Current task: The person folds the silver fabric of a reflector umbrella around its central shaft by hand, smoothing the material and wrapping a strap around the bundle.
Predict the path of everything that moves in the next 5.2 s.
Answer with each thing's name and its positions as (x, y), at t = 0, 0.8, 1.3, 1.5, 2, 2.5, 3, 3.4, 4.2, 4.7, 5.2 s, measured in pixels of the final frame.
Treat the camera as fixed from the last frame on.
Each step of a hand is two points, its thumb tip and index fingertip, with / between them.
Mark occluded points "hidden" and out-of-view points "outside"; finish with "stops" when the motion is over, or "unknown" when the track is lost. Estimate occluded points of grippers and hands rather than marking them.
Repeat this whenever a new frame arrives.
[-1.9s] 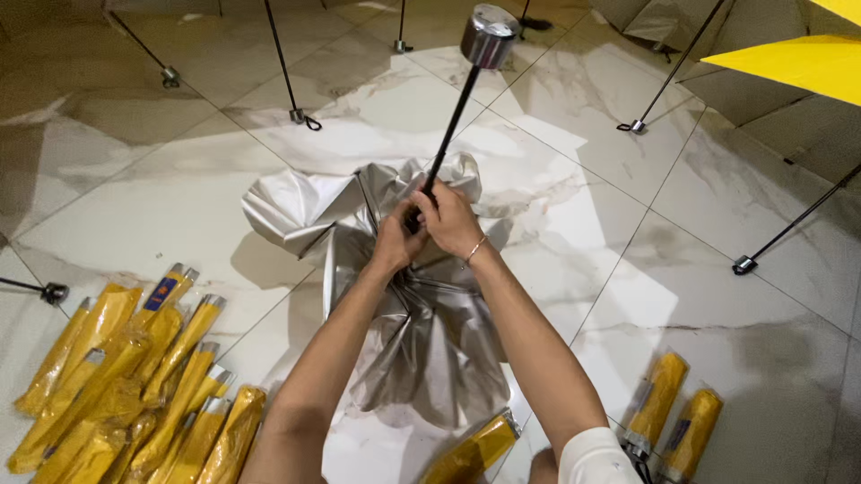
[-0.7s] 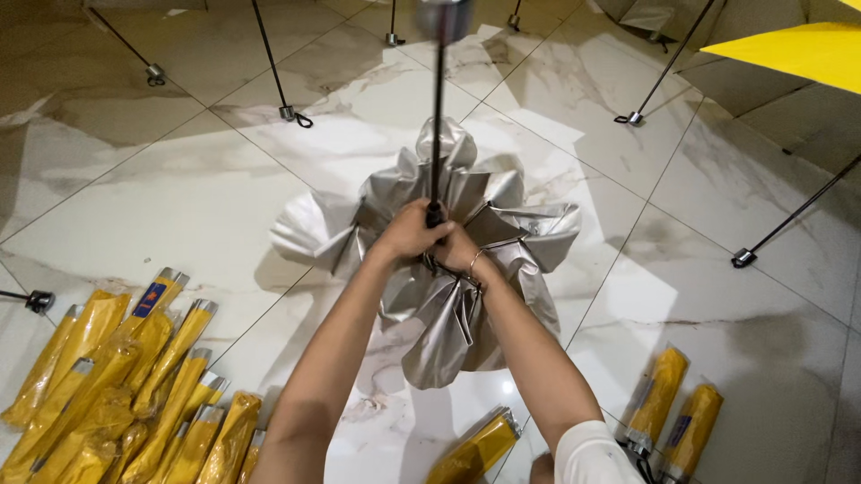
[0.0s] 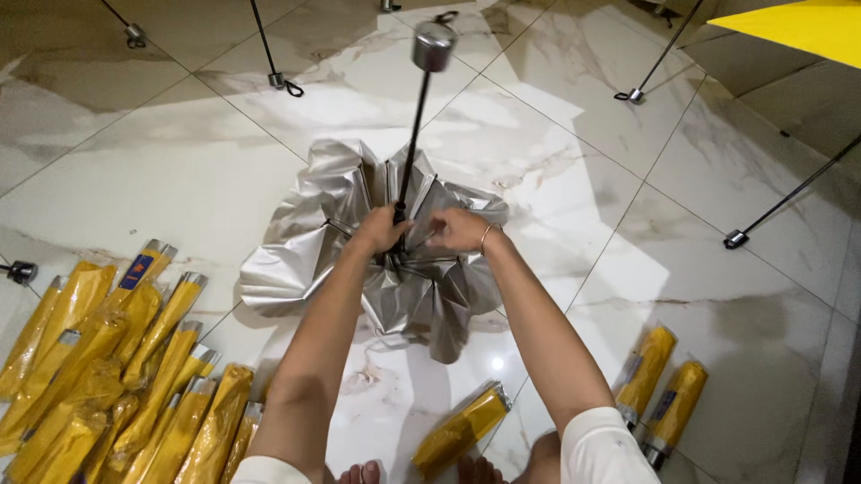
silver folding umbrella with black shaft and chrome handle: (398, 231) (406, 238) (406, 236) (406, 237) (409, 236) (409, 238) (409, 237) (410, 235) (420, 235) stops
left hand: (409, 219)/(399, 208) (388, 248)/(391, 222) (388, 246)/(383, 242) (402, 236)/(399, 225) (400, 231)/(399, 218) (369, 297)/(370, 290) (349, 232)/(343, 213) (393, 232)/(396, 220) (329, 252)/(331, 241) (400, 273)/(412, 262) (387, 293)/(383, 283)
right hand: (427, 246)/(428, 232) (411, 203)/(410, 204) (407, 209)/(409, 210) (401, 217)/(407, 221) (403, 237)/(401, 226) (415, 229)/(412, 227) (407, 230)/(407, 232) (400, 232)/(395, 217) (416, 226)/(414, 225) stops

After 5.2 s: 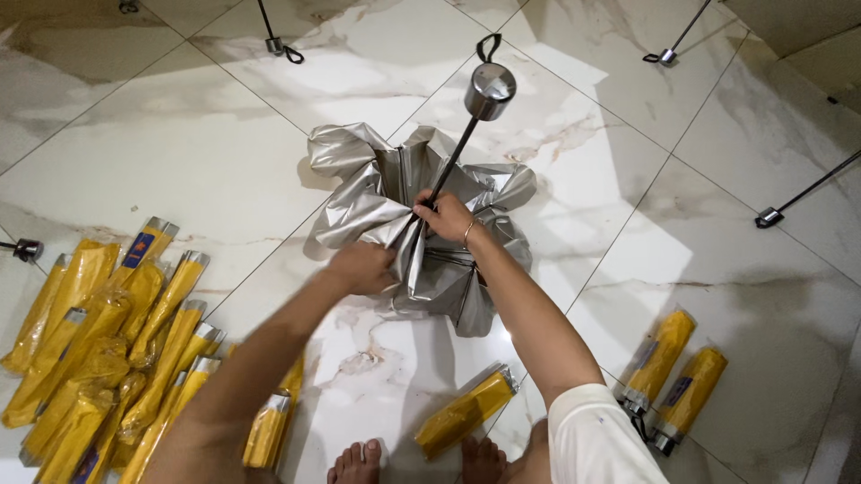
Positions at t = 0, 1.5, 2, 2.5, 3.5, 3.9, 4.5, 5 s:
silver folding umbrella with black shaft and chrome handle: (422, 216) (424, 212) (426, 209) (428, 210) (458, 203) (455, 207) (458, 210) (454, 227)
left hand: (389, 277)/(385, 266) (336, 245)/(364, 259) (339, 247)/(353, 244) (378, 247)/(383, 226) (419, 269)/(413, 249) (424, 243)/(429, 220) (429, 227)/(431, 208) (409, 206)/(407, 193)
right hand: (415, 208)/(414, 208) (419, 202)/(417, 201) (421, 198)/(419, 199) (419, 197)/(418, 199) (454, 198)/(451, 197) (450, 203)/(447, 205) (454, 207)/(454, 201) (447, 229)/(439, 223)

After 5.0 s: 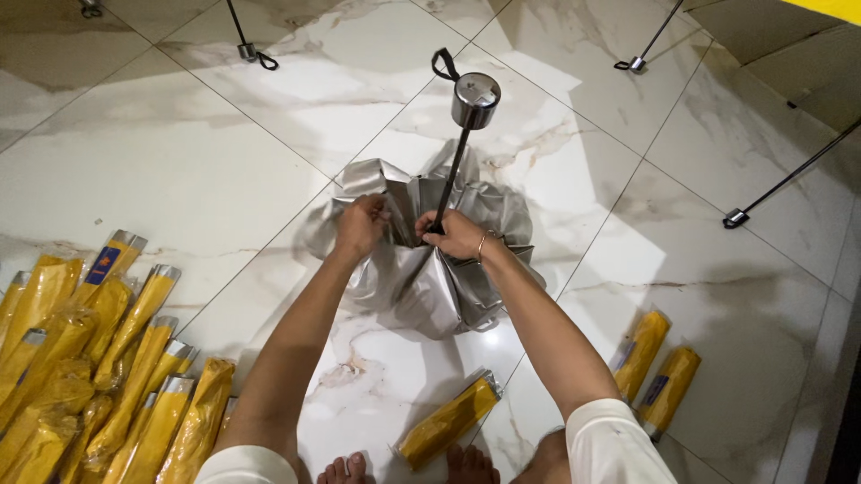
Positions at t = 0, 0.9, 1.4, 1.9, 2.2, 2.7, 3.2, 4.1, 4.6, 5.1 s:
silver folding umbrella with black shaft and chrome handle: (433, 235) (437, 229) (435, 230) (437, 227) (433, 228) (437, 226) (433, 226) (447, 214) (445, 213) (437, 213)
left hand: (387, 214)/(385, 201) (376, 240)/(380, 234) (412, 272)/(414, 259) (377, 255)/(375, 249) (391, 255)/(381, 255) (391, 259)/(388, 248) (374, 240)/(363, 245) (361, 234)/(365, 244) (388, 227)/(376, 237) (384, 251)/(388, 239)
right hand: (426, 238)/(418, 231) (427, 221)/(427, 218) (425, 225)/(425, 223) (429, 221)/(429, 220) (422, 222)/(422, 222) (427, 221)/(427, 219) (421, 220)/(421, 219) (442, 203)/(441, 200) (438, 205)/(438, 201) (426, 206)/(426, 203)

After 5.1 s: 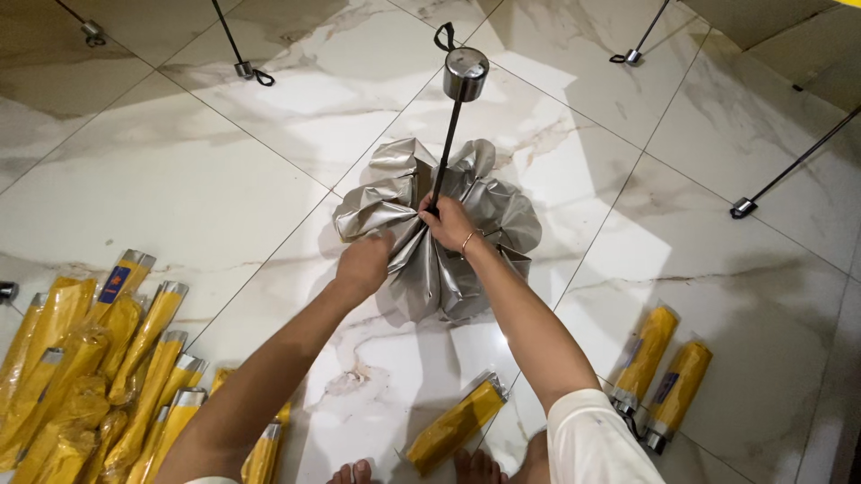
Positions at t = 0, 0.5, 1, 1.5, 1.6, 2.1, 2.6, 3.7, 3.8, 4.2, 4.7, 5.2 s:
left hand: (381, 259)/(384, 247) (370, 257)/(375, 238) (371, 247)/(377, 232) (376, 268)/(380, 265) (369, 264)/(371, 261) (393, 258)/(389, 257) (381, 263)/(371, 256) (383, 255)/(390, 226) (383, 256)/(393, 240) (385, 261)/(373, 262) (371, 254)/(370, 250) (393, 278)/(372, 251)

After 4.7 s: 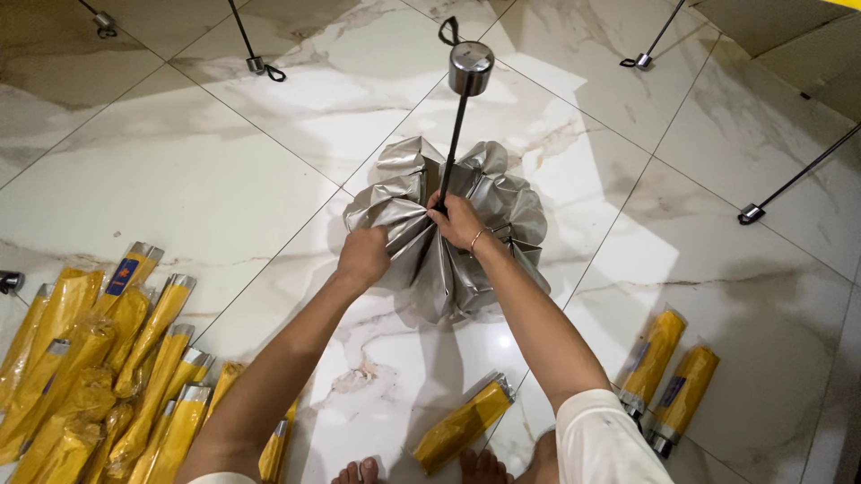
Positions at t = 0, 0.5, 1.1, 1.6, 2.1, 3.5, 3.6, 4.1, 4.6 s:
left hand: (382, 250)/(381, 246) (405, 275)/(384, 247) (378, 287)/(382, 277) (397, 267)/(395, 268) (428, 282)/(419, 286) (415, 233)/(407, 205) (417, 234)/(422, 206) (371, 245)/(384, 214) (414, 240)/(421, 221)
right hand: (430, 210)/(429, 206) (443, 206)/(442, 202) (447, 206)/(448, 202) (437, 208)/(437, 204) (439, 210)/(441, 206) (432, 232)/(425, 224) (429, 231)/(419, 221) (434, 224)/(430, 216) (433, 226)/(429, 220)

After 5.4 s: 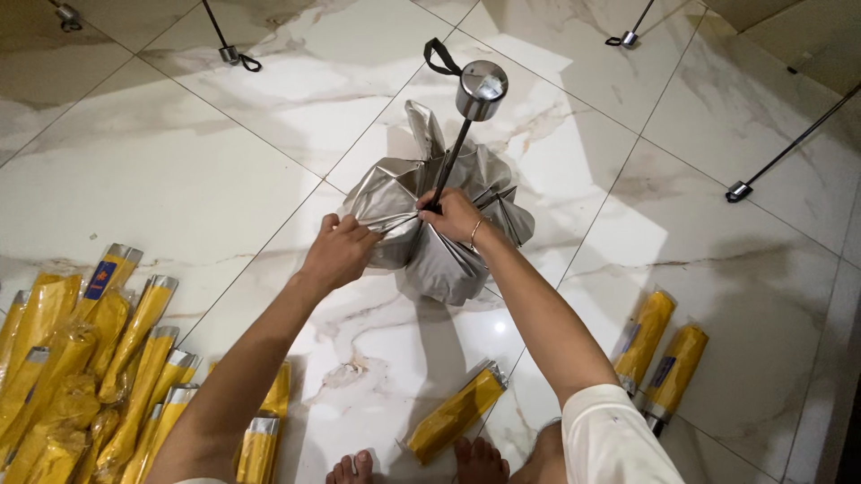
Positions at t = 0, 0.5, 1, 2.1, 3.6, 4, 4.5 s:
left hand: (371, 248)/(370, 243) (391, 247)/(378, 228) (416, 277)/(404, 241) (359, 247)/(356, 239) (332, 257)/(311, 248) (408, 259)/(408, 262) (410, 246)/(410, 227)

